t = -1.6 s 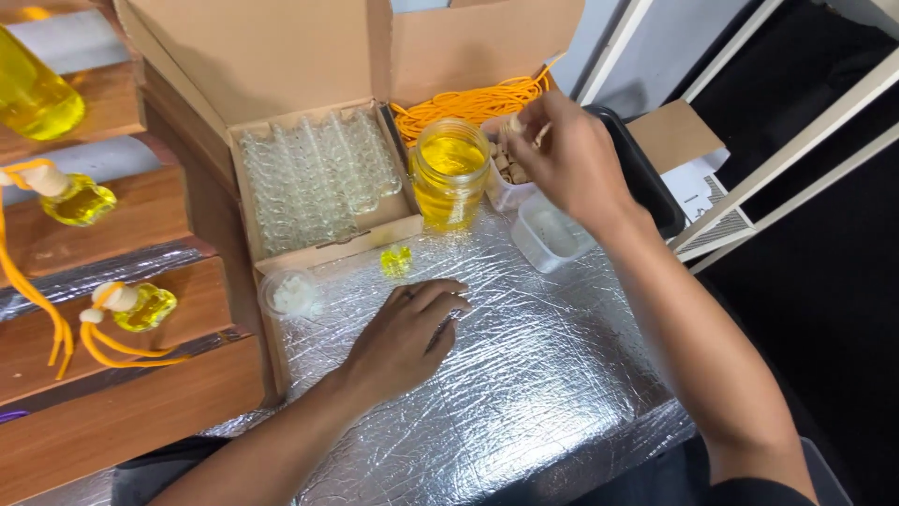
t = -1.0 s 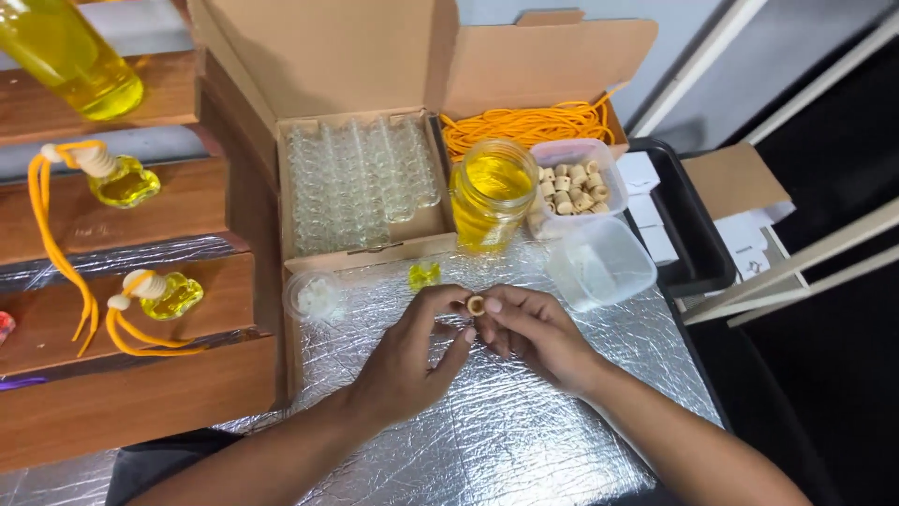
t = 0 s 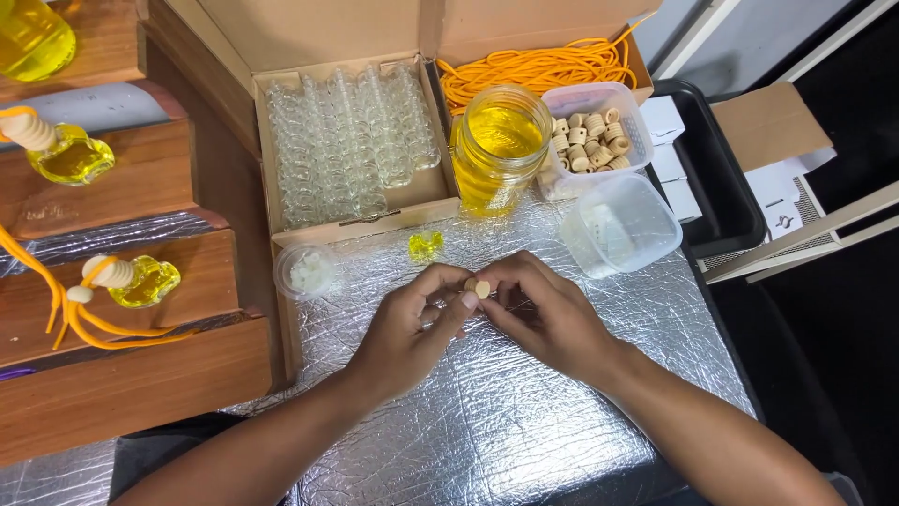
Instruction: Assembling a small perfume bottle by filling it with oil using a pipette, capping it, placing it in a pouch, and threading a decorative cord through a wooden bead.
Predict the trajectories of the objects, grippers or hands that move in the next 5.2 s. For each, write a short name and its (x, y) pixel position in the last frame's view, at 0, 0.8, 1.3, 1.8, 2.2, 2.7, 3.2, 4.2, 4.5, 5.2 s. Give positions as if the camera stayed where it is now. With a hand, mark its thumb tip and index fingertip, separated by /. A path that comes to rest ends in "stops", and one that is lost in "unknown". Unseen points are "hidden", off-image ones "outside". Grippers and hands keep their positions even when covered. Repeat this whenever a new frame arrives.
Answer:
orange cord: hidden hidden hidden hidden hidden hidden outside (478, 304) (488, 325) (497, 297)
left hand: (470, 303)/(477, 289) (470, 303)/(470, 278) (473, 303)/(478, 284) (480, 310)/(483, 307) (476, 304)/(477, 306) (482, 305)/(480, 307) (477, 303)/(482, 296) (469, 292)/(472, 291) (462, 298)/(465, 294) (451, 288)/(467, 277)
right hand: (482, 302)/(476, 280) (481, 307)/(487, 296) (485, 317)/(492, 302) (607, 89)/(611, 86) (475, 88)/(455, 92) (474, 72)/(469, 71) outside (511, 378)/(483, 383) (507, 308)/(497, 321) (482, 298)/(487, 269)

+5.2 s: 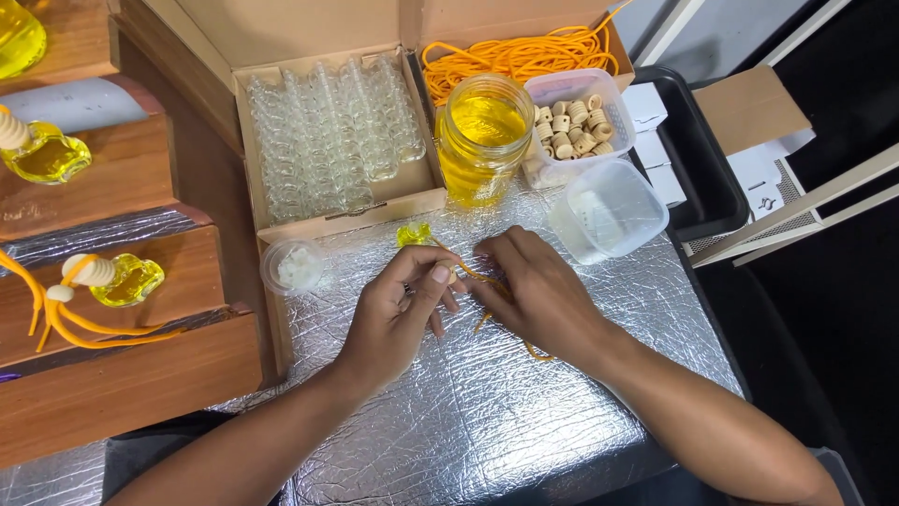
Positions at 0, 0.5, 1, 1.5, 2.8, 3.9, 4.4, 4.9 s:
wooden bead cap: hidden (443, 278) (442, 269) (448, 272) (460, 272) (467, 283) stops
orange cord: (486, 284) (481, 323) (515, 304) (512, 298) (515, 318) (527, 338) stops
left hand: (440, 275)/(456, 264) (428, 265)/(464, 270) (429, 261)/(455, 262) (436, 268)/(459, 265) (453, 281)/(469, 266) (462, 299)/(466, 274) stops
right hand: (472, 285)/(476, 257) (458, 287)/(464, 279) (485, 261)/(480, 245) (497, 270)/(491, 255) (477, 268)/(470, 261) (470, 277)/(459, 261) (474, 276)/(462, 267) (472, 273)/(459, 269)

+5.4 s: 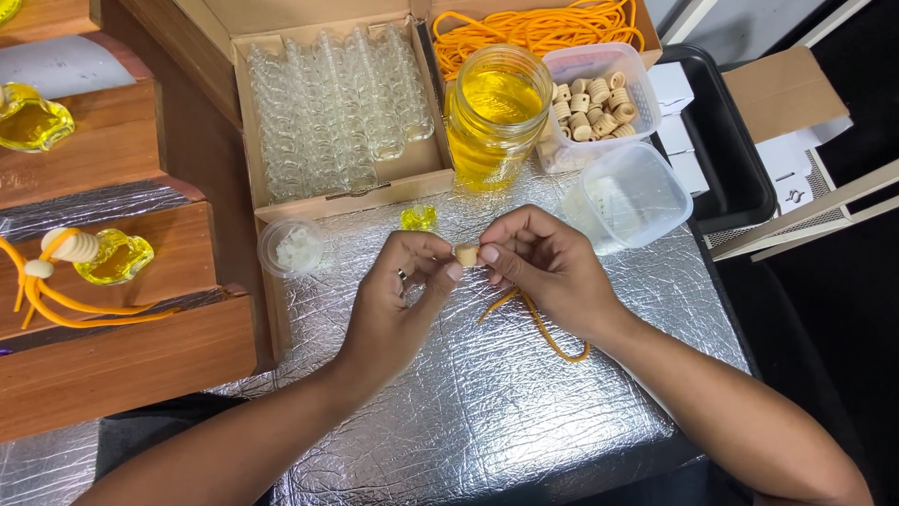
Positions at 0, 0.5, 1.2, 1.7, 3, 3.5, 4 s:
wooden bead cap: (466, 256) (466, 256) (466, 256) (452, 268) (451, 266) (458, 272) (458, 273)
orange cord: (541, 326) (543, 328) (555, 342) (557, 350) (516, 289) (516, 286) (508, 285)
left hand: (451, 271)/(448, 252) (445, 268)/(441, 249) (459, 280)/(460, 251) (458, 285)/(450, 263) (467, 284)/(452, 256) (463, 286)/(462, 258) (457, 281)/(456, 263)
right hand: (487, 255)/(480, 238) (484, 255)/(479, 240) (488, 254)/(480, 243) (467, 281)/(456, 273) (474, 277)/(467, 269) (480, 273)/(475, 253) (483, 276)/(480, 275)

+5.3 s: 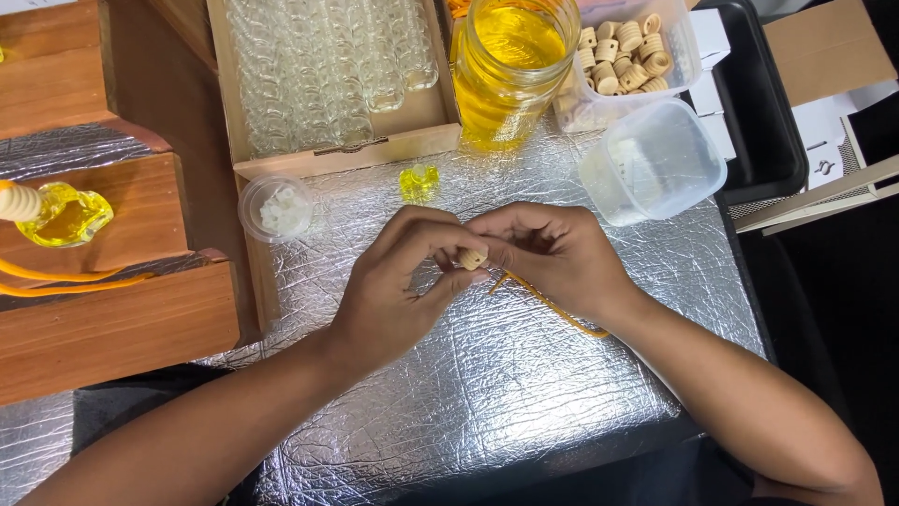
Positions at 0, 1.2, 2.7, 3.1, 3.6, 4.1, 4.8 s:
wooden bead cap: (472, 259) (468, 253) (464, 247) (463, 238) (469, 244) (468, 247) (464, 251)
orange cord: (545, 301) (540, 292) (513, 277) (513, 278) (510, 281) (508, 283) (503, 285)
left hand: (477, 268)/(483, 246) (474, 261)/(470, 234) (475, 263)/(459, 249) (468, 257)/(457, 243) (479, 267)/(474, 256) (453, 241)/(458, 246) (445, 240)/(456, 247)
right hand: (475, 248)/(464, 231) (482, 240)/(463, 224) (483, 249)/(477, 225) (482, 240)/(474, 210) (484, 252)/(464, 224) (482, 254)/(466, 226) (475, 263)/(463, 235)

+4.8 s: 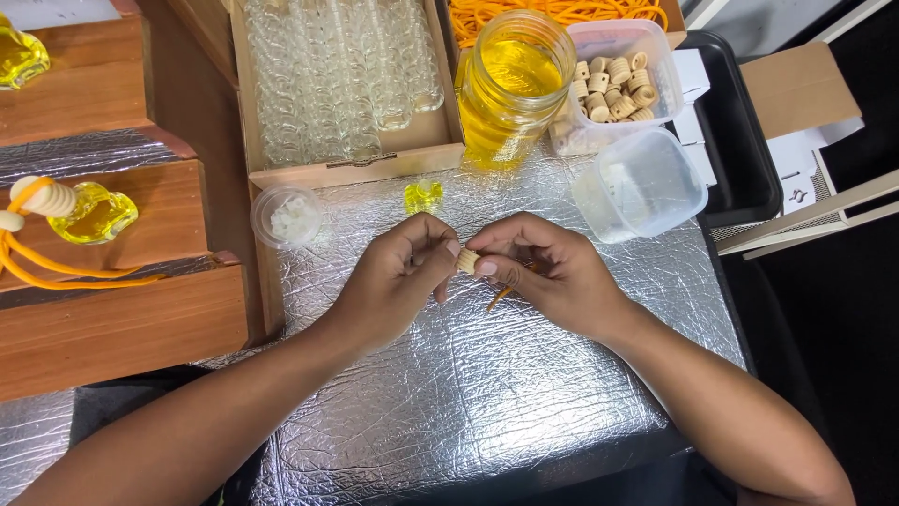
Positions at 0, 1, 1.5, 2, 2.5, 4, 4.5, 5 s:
wooden bead cap: (468, 260) (477, 261) (480, 259) (483, 255) (485, 259) (506, 228) (515, 220) (508, 227)
orange cord: (503, 294) (509, 282) (516, 271) (514, 262) (517, 267) (520, 251) (510, 255) (499, 258)
left hand: (449, 251)/(459, 258) (459, 265)/(461, 268) (452, 267)/(457, 270) (452, 263)/(461, 273) (461, 255)/(467, 251) (470, 262)/(489, 221) (478, 283)/(495, 216) (487, 294)/(493, 223)
right hand: (477, 272)/(467, 245) (478, 269)/(459, 245) (485, 269)/(470, 249) (485, 264)/(472, 242) (485, 269)/(473, 249) (508, 239)/(499, 212) (513, 229)/(505, 204) (508, 236)/(498, 210)

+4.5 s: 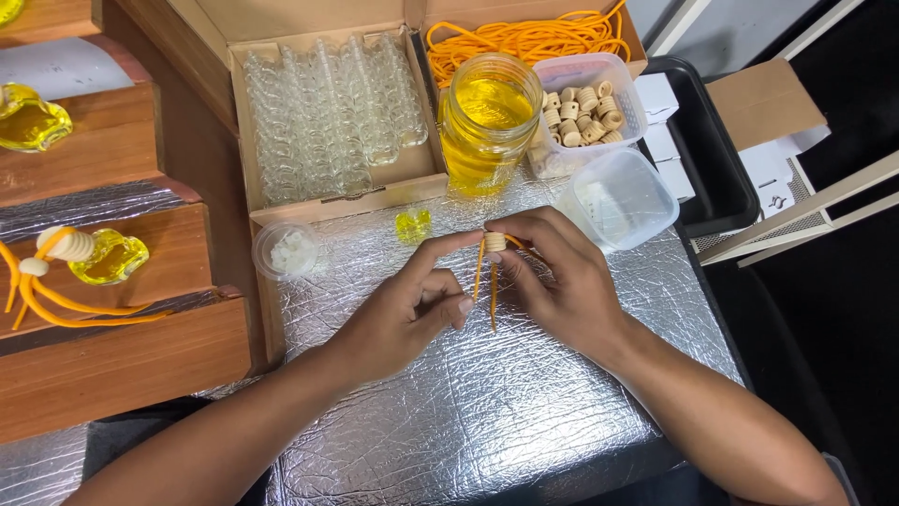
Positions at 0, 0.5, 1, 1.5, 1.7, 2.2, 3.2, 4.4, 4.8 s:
wooden bead cap: (494, 242) (489, 248) (483, 257) (478, 263) (476, 263) (485, 249) (489, 247) (486, 251) (492, 246)
orange cord: (493, 274) (483, 277) (486, 284) (486, 287) (483, 288) (477, 274) (470, 271) (458, 273) (466, 272)
left hand: (465, 302)/(477, 239) (472, 312)/(475, 246) (458, 290)/(469, 256) (450, 284)/(460, 261) (454, 287)/(463, 265) (456, 290)/(468, 252) (456, 296)/(475, 247) (452, 299)/(471, 248) (449, 322)/(477, 243)
right hand: (494, 250)/(484, 228) (490, 257)/(478, 233) (486, 267)/(473, 246) (483, 270)/(464, 250) (481, 272)/(466, 252) (490, 257)/(477, 235) (491, 256)/(481, 234) (490, 257)/(476, 237) (493, 250)/(482, 230)

